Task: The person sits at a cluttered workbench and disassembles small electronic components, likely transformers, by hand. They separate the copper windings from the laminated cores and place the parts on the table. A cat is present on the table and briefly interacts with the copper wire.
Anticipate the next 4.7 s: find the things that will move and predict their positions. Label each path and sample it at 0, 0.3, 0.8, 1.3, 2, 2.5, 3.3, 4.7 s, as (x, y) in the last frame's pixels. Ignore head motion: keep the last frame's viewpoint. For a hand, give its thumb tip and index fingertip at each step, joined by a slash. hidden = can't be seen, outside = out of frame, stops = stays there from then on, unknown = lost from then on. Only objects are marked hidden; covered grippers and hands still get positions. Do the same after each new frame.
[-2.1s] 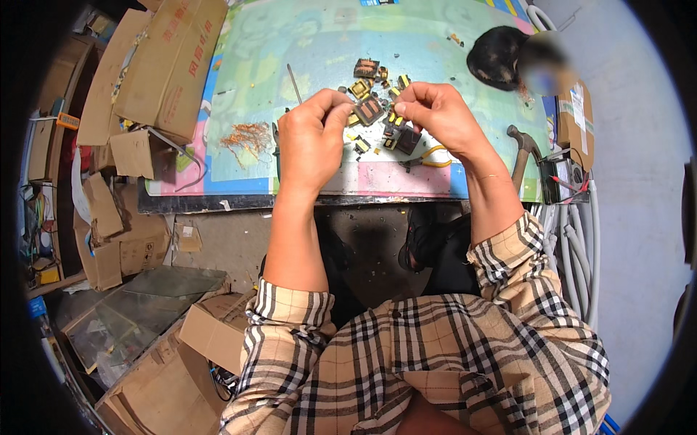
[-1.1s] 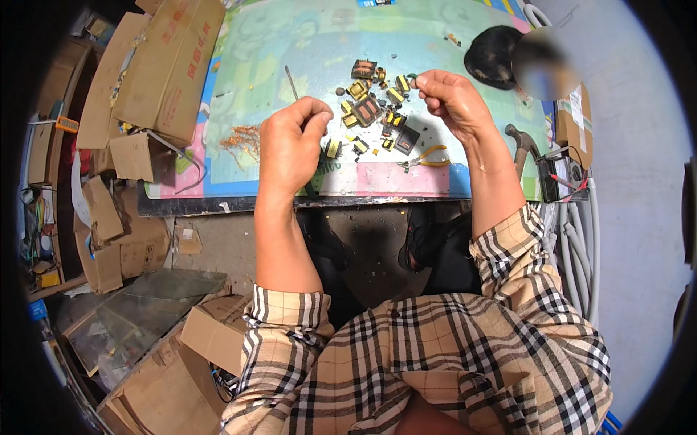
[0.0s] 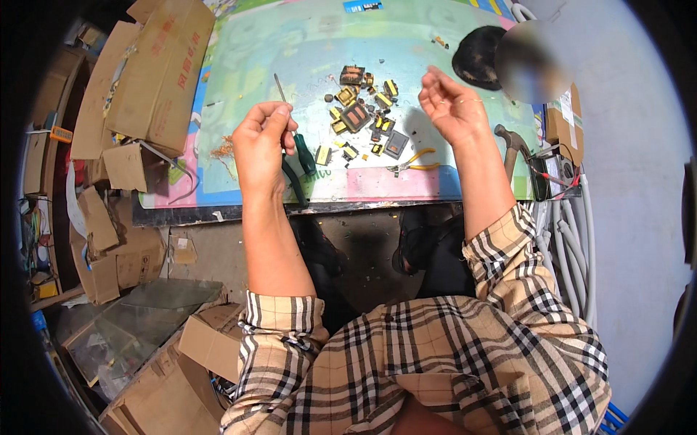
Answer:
thin crinkled strand of copper wire: (296, 102) (290, 105) (290, 89) (277, 84) (270, 85) (361, 111) (407, 91) (371, 80)
dark transformer with exposed copper windings: (354, 117) (354, 117) (354, 117) (344, 119) (359, 137) stops
left hand: (287, 106)/(290, 108) (282, 108)/(284, 111) (270, 109)/(277, 108) (255, 109)/(263, 107) (249, 116)/(257, 116) (345, 122)/(348, 133) (371, 100)/(374, 97) (345, 99)/(358, 115)
right hand: (441, 76)/(428, 70) (466, 75)/(454, 66) (361, 144)/(369, 130) (339, 128)/(344, 122) (350, 102)/(347, 112) (387, 76)/(380, 82) (434, 51)/(432, 53) (393, 50)/(379, 40)

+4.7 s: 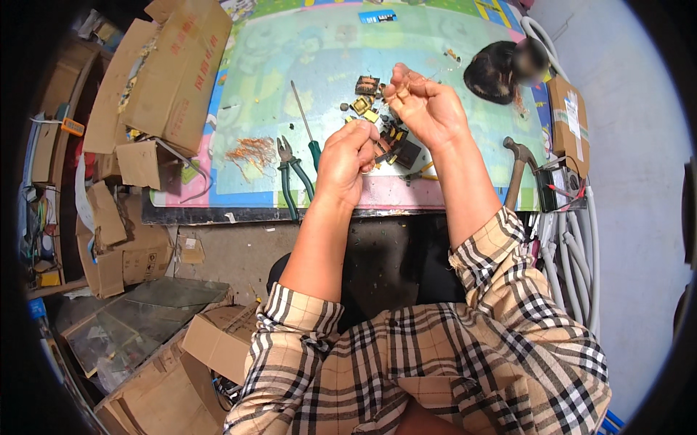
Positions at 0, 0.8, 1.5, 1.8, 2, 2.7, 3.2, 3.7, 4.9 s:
thin crinkled strand of copper wire: (390, 104) (386, 102) (349, 129) (379, 146) (375, 127) (292, 122) (280, 149) (269, 154) (358, 134)
left hand: (367, 122)/(378, 137) (305, 124)/(320, 125) (331, 127)/(339, 140) (384, 150)/(379, 161) (367, 132)/(371, 147) (280, 119)/(294, 118) (253, 132)/(265, 129) (243, 136)/(254, 134) (370, 136)/(373, 149)
right hand: (410, 77)/(398, 66) (430, 59)/(419, 70) (372, 87)/(363, 98) (403, 72)/(394, 80) (406, 66)/(398, 73) (331, 108)/(327, 112) (313, 133)/(307, 145) (301, 159)/(308, 150) (376, 95)/(375, 96)

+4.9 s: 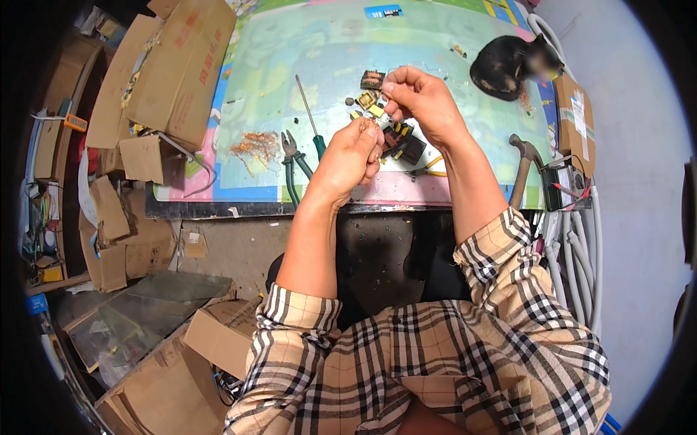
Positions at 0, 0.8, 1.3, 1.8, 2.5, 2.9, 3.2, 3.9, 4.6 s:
thin crinkled strand of copper wire: (367, 125) (330, 108) (316, 123) (308, 136) (320, 130) (351, 139) stops
left hand: (380, 127)/(382, 141) (335, 104)/(349, 111) (330, 107)/(342, 102) (287, 106)/(306, 114) (334, 128)/(334, 133) (372, 148)/(372, 148) (366, 148)/(365, 156) (361, 143)/(366, 137) (364, 139)/(360, 143)
right hand: (386, 86)/(384, 87) (391, 86)/(387, 85) (357, 106)/(356, 91) (343, 137)/(339, 138) (346, 120)/(343, 129) (356, 113)/(348, 113) (357, 124)/(349, 120) (362, 127)/(359, 128) (362, 125)/(357, 122)

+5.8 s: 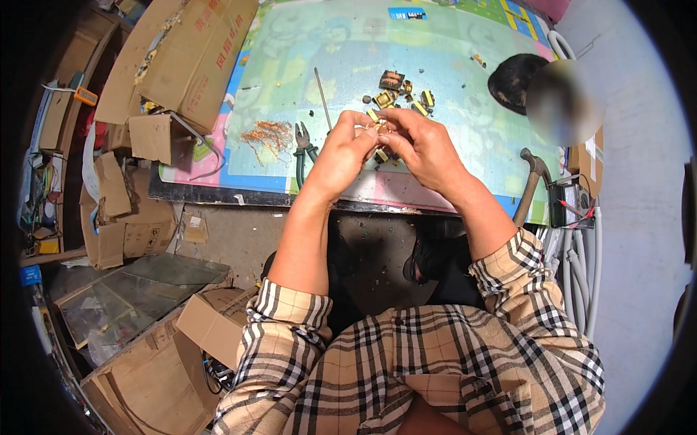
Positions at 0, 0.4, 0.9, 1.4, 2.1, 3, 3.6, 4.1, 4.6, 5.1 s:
thin crinkled strand of copper wire: (381, 128) (383, 130) (373, 140) (367, 151) (369, 141) (356, 147) (380, 139) (378, 140) (381, 141) (354, 153)
left hand: (375, 129)/(375, 128) (373, 125)/(371, 126) (364, 125)/(372, 128) (369, 130)/(377, 130) (361, 127)/(363, 136) (347, 107)/(369, 135) (388, 131)/(377, 139) (365, 121)/(366, 127) (375, 127)/(379, 130) (349, 143)/(355, 146)
right hand: (383, 140)/(385, 117) (384, 142)/(380, 125) (376, 146)/(385, 133) (375, 152)/(383, 144) (395, 130)/(388, 142) (374, 138)/(369, 125) (382, 147)/(380, 130) (391, 137)/(377, 131) (383, 131)/(384, 124) (362, 158)/(356, 142)

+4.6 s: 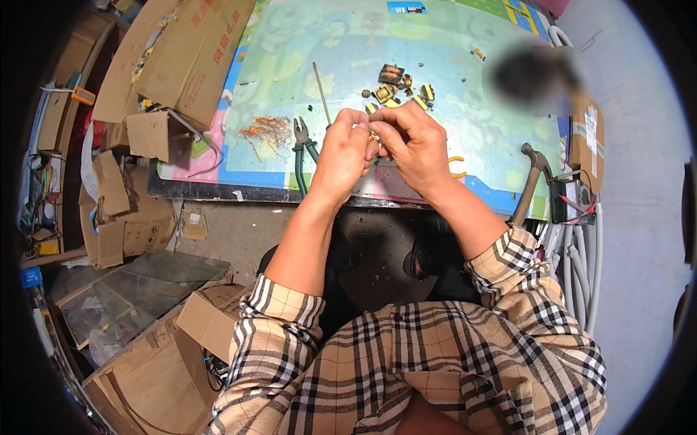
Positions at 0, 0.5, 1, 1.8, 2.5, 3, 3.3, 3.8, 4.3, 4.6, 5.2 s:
tangled bundle of copper wire: (267, 130) (267, 130) (267, 130) (267, 130) (267, 130) (267, 130) (267, 130) (257, 122) (225, 120) (230, 116) (294, 100)
thin crinkled strand of copper wire: (374, 137) (346, 149) (355, 141) hidden hidden hidden hidden hidden hidden hidden hidden
left hand: (367, 123)/(372, 125) (341, 140)/(347, 142) (349, 133)/(349, 143) (326, 169)/(321, 179) (289, 181)/(290, 188) (233, 136)/(226, 134) (232, 121)/(223, 138) (262, 101)/(260, 105) (208, 102)/(216, 98) (216, 101)/(223, 101) (321, 69)/(341, 68)
right hand: (375, 127)/(376, 120) (353, 154)/(347, 138) (357, 143)/(364, 159) (337, 173)/(339, 190) (295, 193)/(307, 204) (316, 169)/(323, 152) (343, 140)/(351, 126) (368, 132)/(374, 122) (349, 151)/(357, 140) (342, 149)/(351, 137) (371, 107)/(373, 108)

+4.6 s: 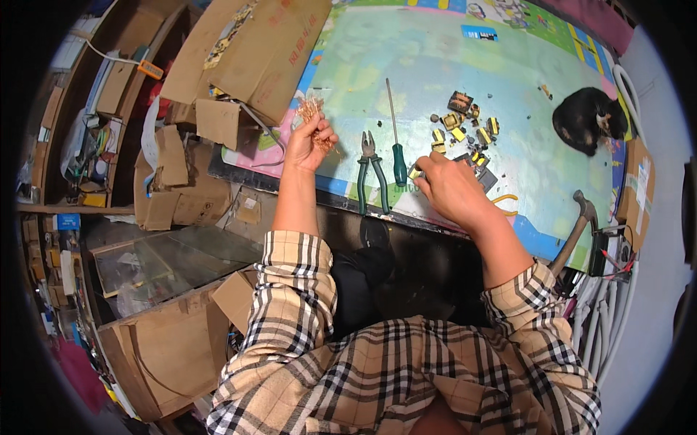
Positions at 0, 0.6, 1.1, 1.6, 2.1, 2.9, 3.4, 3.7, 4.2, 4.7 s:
tangled bundle of copper wire: (313, 120) (382, 120) (445, 134) (440, 142) (441, 146) (433, 140) (442, 153) (464, 207) (441, 147) (454, 125)
left hand: (315, 114)/(321, 115) (419, 123)/(433, 122) (497, 133)/(505, 134) (478, 129)/(491, 133) (490, 145)/(494, 148) (484, 148)/(488, 152) (479, 174)/(478, 175) (485, 219)/(482, 214) (482, 153)/(487, 151) (520, 145)/(516, 146)
right hand: (421, 182)/(429, 174) (449, 155)/(449, 154) (522, 112)/(501, 103) (501, 130)/(493, 127) (504, 125)/(500, 121) (505, 128)/(503, 131) (491, 166)/(490, 164) (492, 186)/(495, 185) (495, 142)/(493, 143) (537, 157)/(538, 154)

